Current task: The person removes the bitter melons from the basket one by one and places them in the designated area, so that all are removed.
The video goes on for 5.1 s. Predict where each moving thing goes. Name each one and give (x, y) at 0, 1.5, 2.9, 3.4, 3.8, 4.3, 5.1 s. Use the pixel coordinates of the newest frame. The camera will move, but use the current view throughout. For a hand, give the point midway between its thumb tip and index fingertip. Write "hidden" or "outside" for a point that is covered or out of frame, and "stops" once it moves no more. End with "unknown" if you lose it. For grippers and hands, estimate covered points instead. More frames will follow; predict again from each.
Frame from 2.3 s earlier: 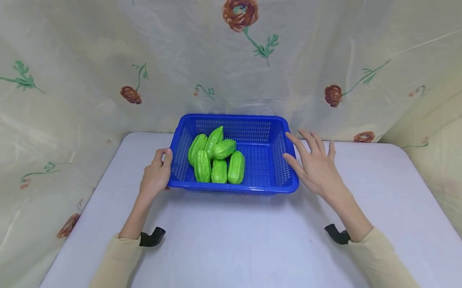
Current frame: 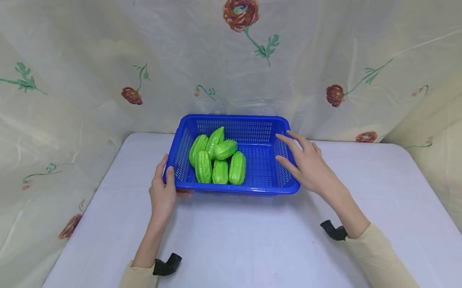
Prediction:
green bitter melon: (238, 168) (238, 168) (237, 168) (240, 169) (242, 169) (244, 169) (253, 159)
right hand: (279, 146) (244, 143) (243, 155) (242, 154) (242, 156) (244, 155) (253, 145)

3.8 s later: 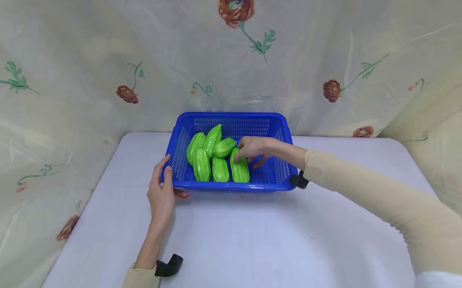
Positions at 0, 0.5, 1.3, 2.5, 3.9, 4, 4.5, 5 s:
green bitter melon: (240, 166) (242, 166) (251, 156) (316, 136) (300, 150) stops
right hand: (240, 154) (242, 153) (250, 142) (318, 125) (305, 139) stops

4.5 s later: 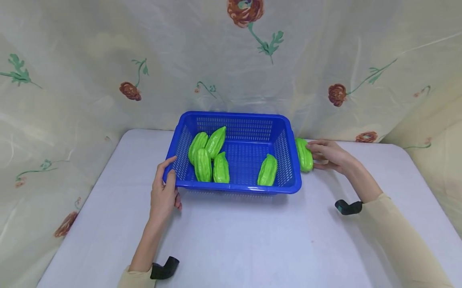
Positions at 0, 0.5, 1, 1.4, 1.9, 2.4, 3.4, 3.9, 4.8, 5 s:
right hand: (308, 145) (309, 145) (315, 136) (309, 119) (276, 139) (263, 153) (260, 161) (258, 160) (261, 153) (267, 148)

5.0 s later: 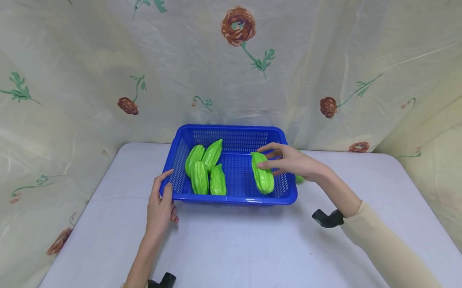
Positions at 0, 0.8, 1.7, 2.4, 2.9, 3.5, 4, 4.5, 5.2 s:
green bitter melon: (263, 173) (307, 159) (316, 165) (314, 167) stops
right hand: (262, 158) (309, 144) (319, 154) (315, 155) (316, 156) (319, 153) (324, 141) (308, 133) (273, 132)

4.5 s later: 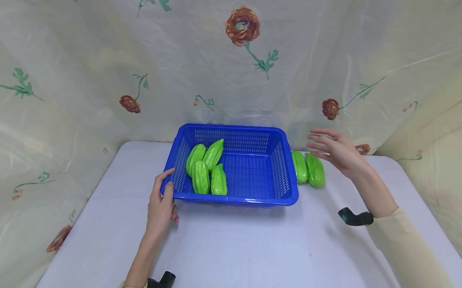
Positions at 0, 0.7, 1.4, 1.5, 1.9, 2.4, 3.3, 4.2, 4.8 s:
right hand: (310, 134) (275, 133) (243, 130) (241, 131) (231, 135) (228, 145) (223, 149) (222, 146) (219, 141)

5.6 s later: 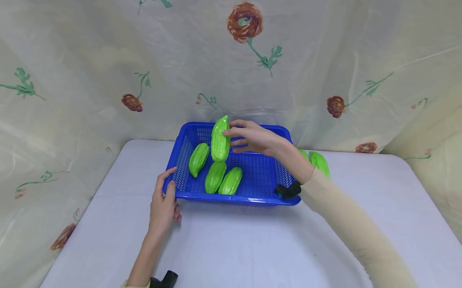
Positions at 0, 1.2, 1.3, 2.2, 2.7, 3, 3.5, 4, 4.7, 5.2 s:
green bitter melon: (220, 139) (293, 136) (299, 139) (336, 151) (339, 161) (338, 165) (336, 167) stops
right hand: (232, 130) (299, 128) (303, 129) (340, 142) (341, 152) (338, 154) (340, 157) (339, 157) (345, 150) (329, 137)

